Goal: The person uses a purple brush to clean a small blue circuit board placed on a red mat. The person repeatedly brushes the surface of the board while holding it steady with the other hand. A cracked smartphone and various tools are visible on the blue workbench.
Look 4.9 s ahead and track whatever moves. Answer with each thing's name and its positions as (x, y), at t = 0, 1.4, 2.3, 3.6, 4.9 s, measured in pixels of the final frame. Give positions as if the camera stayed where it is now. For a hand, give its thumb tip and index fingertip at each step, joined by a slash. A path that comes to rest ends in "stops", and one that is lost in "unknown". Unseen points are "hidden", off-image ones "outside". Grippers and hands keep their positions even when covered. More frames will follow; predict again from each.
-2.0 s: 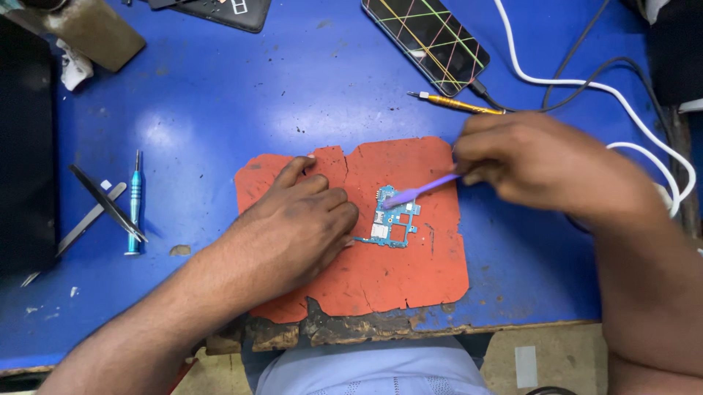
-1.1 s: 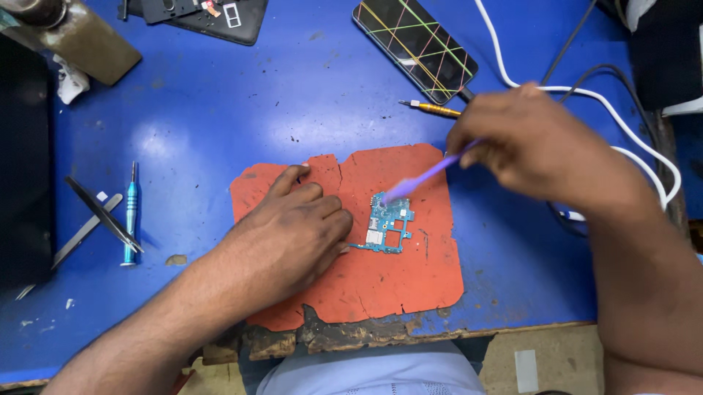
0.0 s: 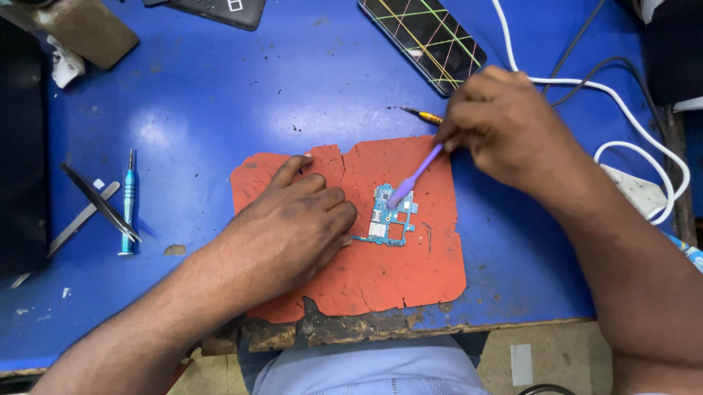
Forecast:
purple toothbrush: (423, 167) (396, 185) (410, 187) (407, 187) (417, 185)
right hand: (439, 144)/(430, 141) (434, 156)/(425, 154) (437, 164)/(428, 163) (445, 152)/(432, 153) (459, 156)/(451, 146)

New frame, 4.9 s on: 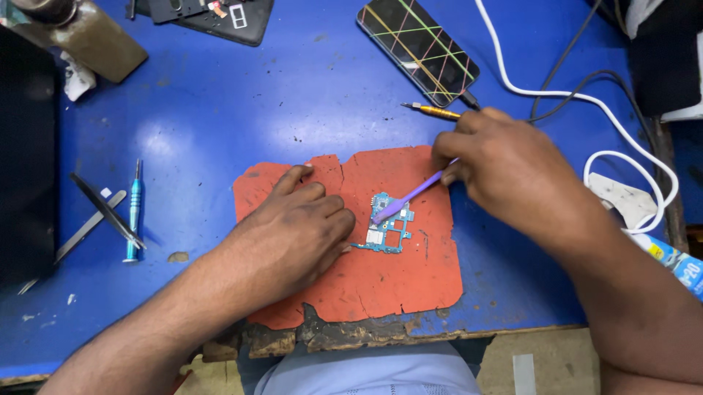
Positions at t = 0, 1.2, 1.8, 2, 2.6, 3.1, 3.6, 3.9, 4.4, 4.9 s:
purple toothbrush: (414, 193) (409, 185) (414, 178) (415, 181) (423, 185) (418, 186) (423, 175) (418, 178) (395, 197) (416, 175)
right hand: (455, 165)/(446, 156) (445, 160)/(437, 154) (449, 155)/(440, 151) (446, 164)/(436, 158) (457, 163)/(445, 150) (455, 156)/(442, 147) (443, 161)/(438, 152) (440, 162)/(436, 151) (442, 170)/(431, 164) (446, 155)/(437, 150)

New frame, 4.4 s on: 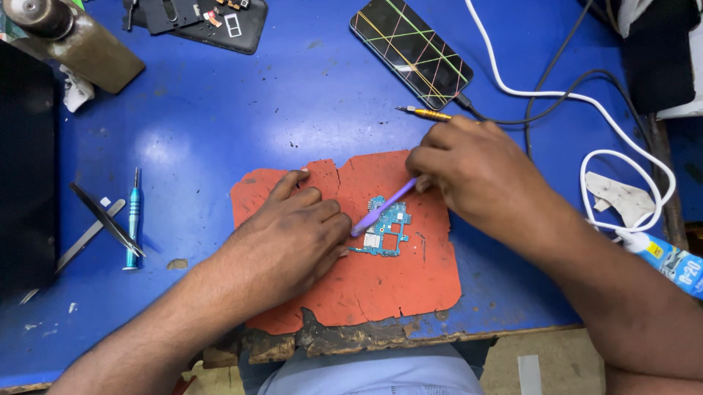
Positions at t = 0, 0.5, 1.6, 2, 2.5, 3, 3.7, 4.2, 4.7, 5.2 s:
purple toothbrush: (392, 200) (413, 178) (394, 197) (396, 195) (405, 186) (417, 184) (430, 180) (402, 206) (431, 180) (408, 199)
right hand: (438, 172)/(427, 167) (443, 158)/(433, 152) (437, 169)/(424, 164) (439, 172)/(428, 165) (436, 164)/(429, 157) (450, 163)/(437, 154) (446, 161)/(440, 155) (447, 173)/(440, 169) (453, 156)/(445, 150) (444, 168)/(437, 160)

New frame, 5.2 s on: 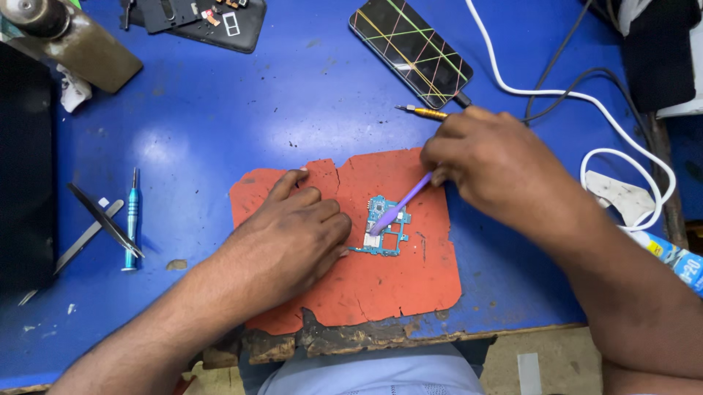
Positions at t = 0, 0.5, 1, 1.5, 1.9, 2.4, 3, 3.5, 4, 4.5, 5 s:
purple toothbrush: (408, 199) (399, 193) (410, 178) (391, 199) (411, 181) (394, 201) (394, 214) (423, 182) (401, 205) (409, 190) (421, 180)
right hand: (444, 168)/(437, 160) (437, 165)/(427, 160) (436, 159)/(429, 153) (438, 173)/(423, 169) (441, 161)/(431, 154) (439, 166)/(423, 163) (437, 180)/(426, 175) (448, 159)/(435, 154) (436, 173)/(434, 170) (440, 161)/(431, 157) (444, 164)/(436, 154)

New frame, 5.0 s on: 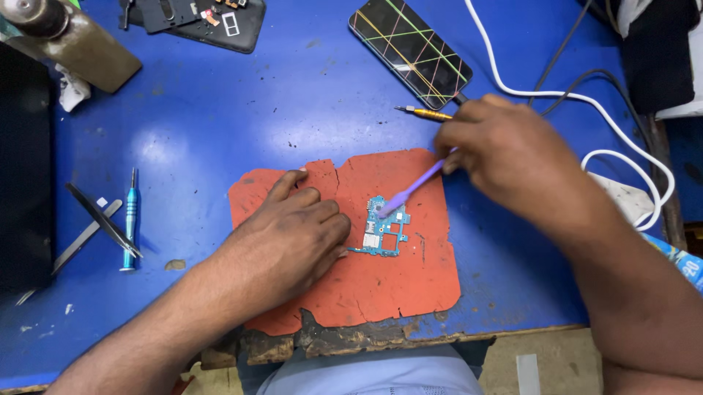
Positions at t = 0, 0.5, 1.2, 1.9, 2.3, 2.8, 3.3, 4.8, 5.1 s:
purple toothbrush: (421, 181) (406, 201) (432, 180) (414, 185) (391, 203) (411, 179) (395, 206) stops
right hand: (444, 164)/(435, 155) (450, 169)/(444, 161) (461, 161)/(458, 150) (445, 166)/(435, 155) (434, 172)/(424, 167) (437, 157)/(427, 150) (435, 178)/(426, 173) (435, 180)/(422, 176) (436, 176)/(422, 170)

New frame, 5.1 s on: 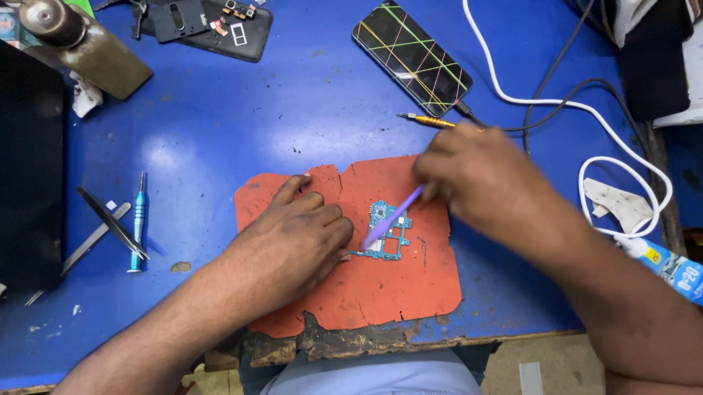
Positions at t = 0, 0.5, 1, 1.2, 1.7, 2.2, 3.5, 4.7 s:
purple toothbrush: (399, 211) (422, 190) (403, 211) (416, 193) (408, 197) (398, 206) (396, 215) (407, 196)
right hand: (437, 182)/(424, 176) (442, 175)/(438, 164) (444, 179)/(437, 173) (447, 173)/(439, 164) (438, 178)/(432, 172) (437, 181)/(431, 173) (443, 186)/(432, 179) (453, 174)/(439, 167)

